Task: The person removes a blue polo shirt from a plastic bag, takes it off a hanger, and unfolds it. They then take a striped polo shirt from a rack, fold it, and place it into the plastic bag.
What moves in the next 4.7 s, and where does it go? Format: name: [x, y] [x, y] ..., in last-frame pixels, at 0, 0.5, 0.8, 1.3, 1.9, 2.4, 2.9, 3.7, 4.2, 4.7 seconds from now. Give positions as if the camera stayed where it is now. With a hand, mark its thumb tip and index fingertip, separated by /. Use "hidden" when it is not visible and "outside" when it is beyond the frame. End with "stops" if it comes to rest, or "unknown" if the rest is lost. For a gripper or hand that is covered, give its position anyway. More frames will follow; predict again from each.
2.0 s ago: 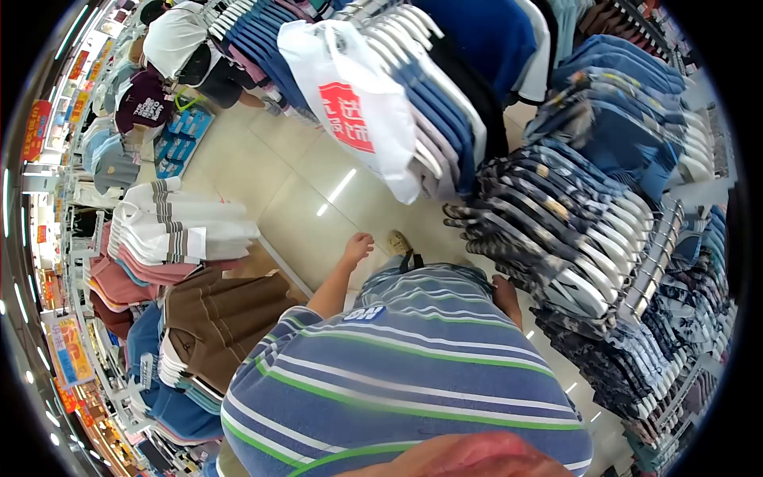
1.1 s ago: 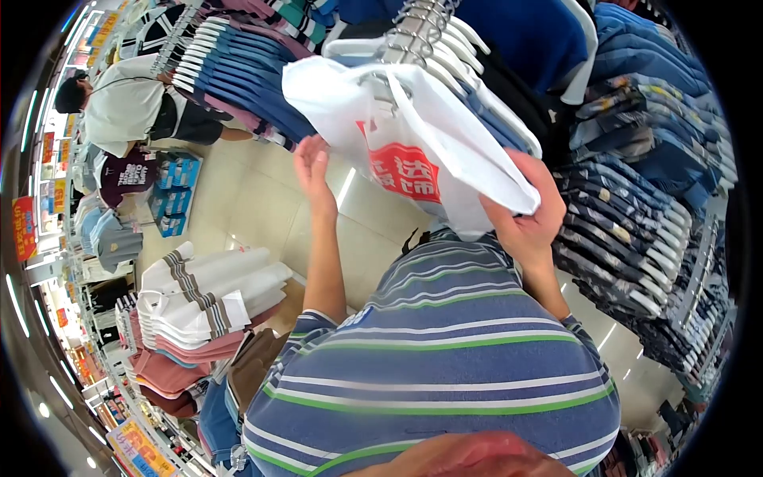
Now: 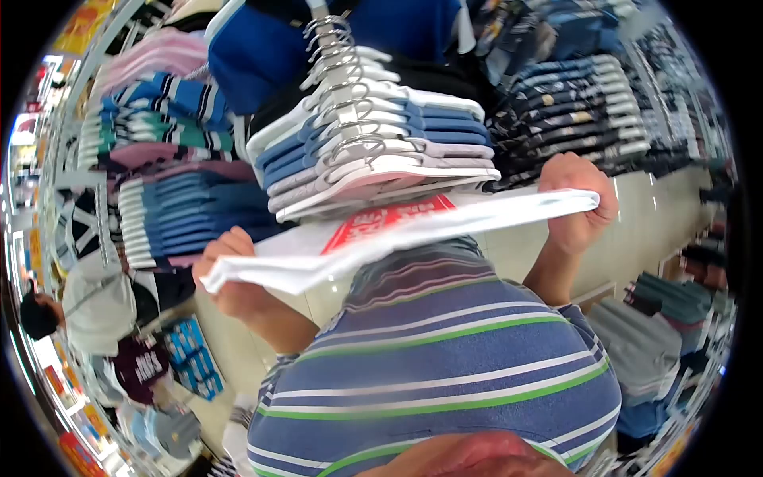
white plastic bag with red logo: [399, 233] [545, 245] [621, 211] [642, 160] [648, 168] [660, 183] [658, 185] [628, 172] [609, 179] [626, 187]
blue polo shirt with black collar: hidden hidden hidden hidden hidden [667, 199] [667, 199] [658, 200] [653, 201] [718, 279]
left hand: [229, 288]/[229, 275] [449, 215]/[449, 210] [585, 171]/[579, 171] [645, 127]/[634, 123] [639, 133]/[629, 130] [627, 161]/[622, 152] [618, 183]/[618, 176] [609, 203]/[614, 172] [567, 190]/[562, 171] [559, 190]/[552, 179]
right hand: [565, 184]/[559, 182] [654, 253]/[651, 245] [694, 227]/[692, 220] [696, 158]/[691, 155] [682, 154]/[685, 157] [682, 219]/[686, 220] [653, 220]/[653, 212] [590, 174]/[585, 156] [659, 195]/[656, 182] unknown

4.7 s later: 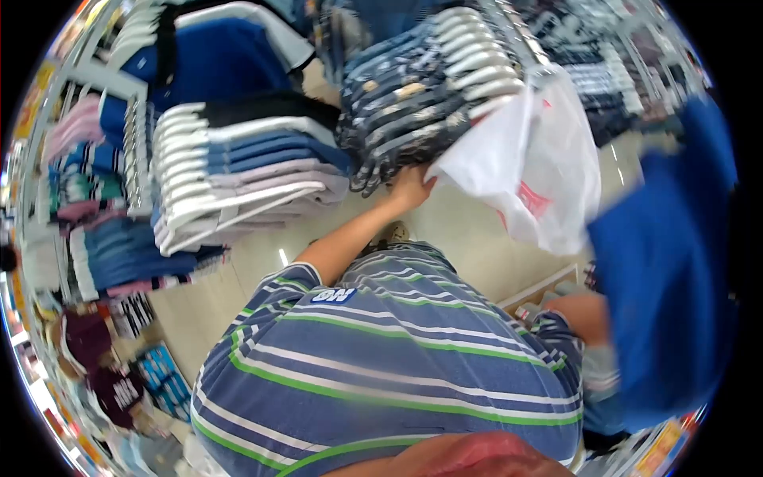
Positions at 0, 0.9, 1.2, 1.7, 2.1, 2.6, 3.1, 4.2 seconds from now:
white plastic bag with red logo: [531, 161] [503, 177] stops
blue polo shirt with black collar: [662, 274] [308, 217] [245, 261] [260, 262] [244, 256] [256, 235] [242, 248] [239, 285]
white plastic hanger: [232, 209] [232, 209] [232, 209] [232, 209] [232, 209] [232, 209] [232, 209] [195, 213]
left hand: [434, 182]/[428, 170] [286, 247]/[311, 212] [283, 297]/[225, 232] [247, 243]/[251, 232] [265, 254]/[247, 229] [211, 231]/[202, 222] [203, 262]/[195, 248] [233, 299]/[221, 302]
right hand: [664, 255]/[687, 231] [347, 194]/[314, 169] [264, 249]/[241, 231] [296, 248]/[296, 231] [262, 242]/[246, 235] [305, 197]/[295, 185] [294, 208]/[280, 199] [235, 222]/[213, 213]

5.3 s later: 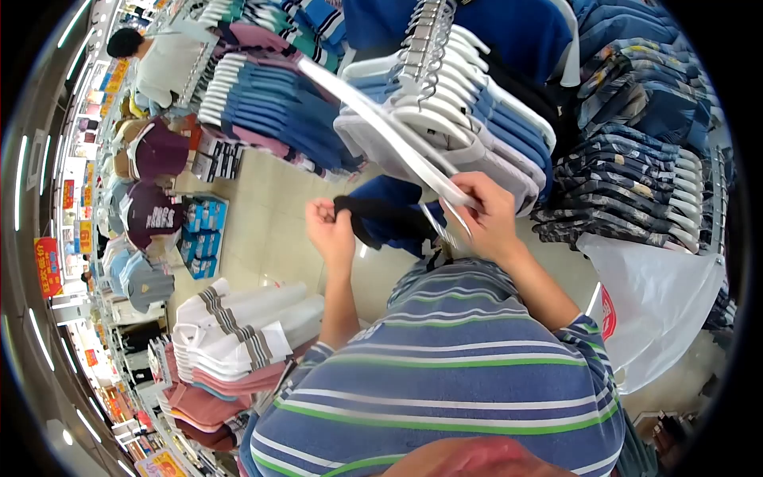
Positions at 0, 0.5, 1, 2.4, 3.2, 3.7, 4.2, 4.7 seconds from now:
blue polo shirt with black collar: [387, 215] [375, 198] [407, 208] [391, 219] [432, 221] [446, 210] [457, 212] [471, 220]
white plastic hanger: [399, 141] [441, 231] [468, 242] [451, 243] [429, 212] [467, 186] [473, 192] [477, 200]
left hand: [344, 208]/[331, 203] [336, 179]/[322, 174] [432, 250]/[425, 237] [351, 233]/[351, 223] [313, 198]/[313, 186] [344, 182]/[333, 185] [409, 204]/[405, 183] [422, 209]/[425, 193]
right hand: [445, 197]/[452, 180] [469, 267]/[470, 244] [454, 248]/[450, 236] [465, 222]/[468, 217] [527, 222]/[528, 217] [539, 220]/[542, 205] [555, 212]/[556, 191] [563, 213]/[563, 193]

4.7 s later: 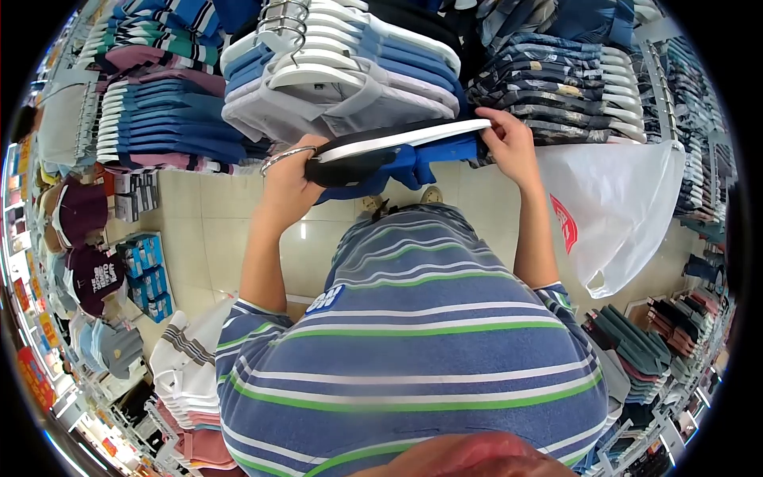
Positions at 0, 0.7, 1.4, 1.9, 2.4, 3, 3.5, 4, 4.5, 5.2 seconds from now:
blue polo shirt with black collar: [387, 165] [384, 153] [378, 157] [389, 170] [356, 147] [346, 135] [351, 125] [372, 128] [373, 122] [377, 119]
white plastic hanger: [387, 141] [366, 130] [342, 146] [384, 127] [327, 87] [322, 79] stops
left hand: [328, 168]/[326, 151] [315, 165]/[316, 130] [294, 175]/[289, 153] [328, 166]/[322, 144] [263, 148]/[259, 147] [289, 158]/[254, 128] [309, 146]/[316, 125] [333, 143]/[333, 138] [339, 147]/[338, 144] [340, 146]/[339, 144]
right hand: [487, 130]/[481, 110] [465, 129]/[461, 116] [472, 127]/[475, 94] [455, 153]/[451, 134] [407, 114]/[400, 85] [367, 159]/[381, 134] [354, 140]/[366, 145] [352, 157]/[357, 161] [358, 147]/[358, 152] [354, 149]/[355, 155]

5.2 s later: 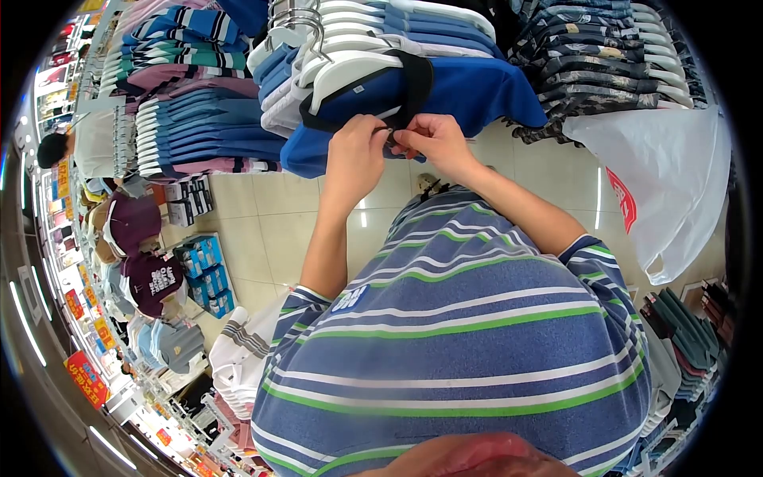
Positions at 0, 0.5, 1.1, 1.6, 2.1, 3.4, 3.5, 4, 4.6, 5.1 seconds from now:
blue polo shirt with black collar: [417, 101] [420, 102] [423, 100] [423, 101] [426, 97] [399, 118] [397, 115] [403, 114] [525, 120] [596, 146]
white plastic hanger: [352, 68] [352, 68] [352, 68] [352, 68] [352, 68] [352, 68] [352, 68] [360, 76] [543, 37] [618, 64]
left hand: [383, 133]/[382, 132] [382, 131]/[383, 126] [390, 138]/[389, 123] [387, 136]/[388, 128] [397, 132]/[395, 142] [366, 134]/[363, 118] [345, 122]/[326, 101] [316, 122]/[307, 111] [346, 101]/[328, 77] [457, 97]/[456, 72]
right hand: [398, 135]/[400, 142] [400, 137]/[399, 138] [399, 133]/[398, 130] [401, 137]/[403, 133] [411, 128]/[412, 121] [471, 81]/[482, 47] [479, 80]/[485, 54] [487, 101]/[495, 87] [664, 161]/[674, 159] [683, 200]/[692, 190]

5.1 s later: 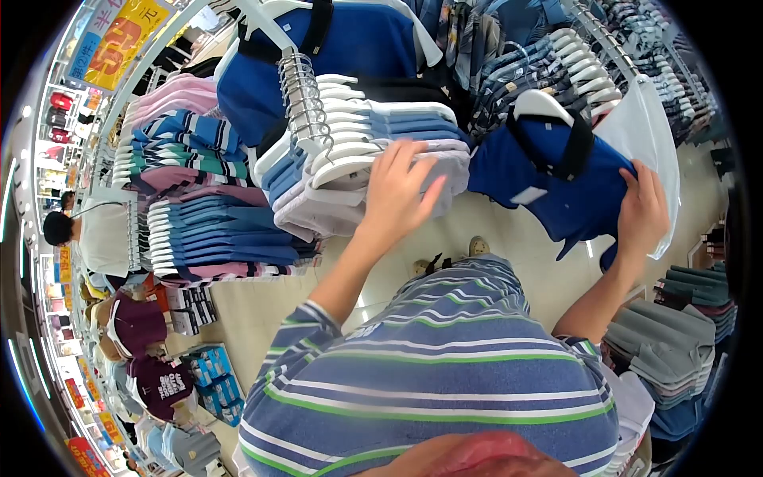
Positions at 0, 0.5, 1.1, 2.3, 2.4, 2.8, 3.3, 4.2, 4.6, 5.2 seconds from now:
blue polo shirt with black collar: [551, 176] [533, 148] [419, 52] [331, 56] [338, 61] stops
white plastic hanger: [542, 105] [513, 58] outside [281, 4] [281, 4] [281, 4] hidden hidden hidden hidden
left hand: [437, 177]/[433, 158] [446, 86]/[419, 77] [458, 133]/[433, 116] [318, 219]/[304, 212] [312, 211]/[280, 205] [346, 193]/[294, 167] [328, 218]/[290, 186] [231, 232]/[218, 236] [183, 252]/[175, 264] [171, 160]/[156, 155]
right hand: [630, 176]/[634, 163] [604, 126]/[608, 120] outside [393, 17]/outside [393, 34]/[395, 7] [375, 55]/[381, 12] [422, 136]/[438, 105] [429, 226]/[423, 214] [443, 211]/[437, 203] [436, 212]/[432, 204]

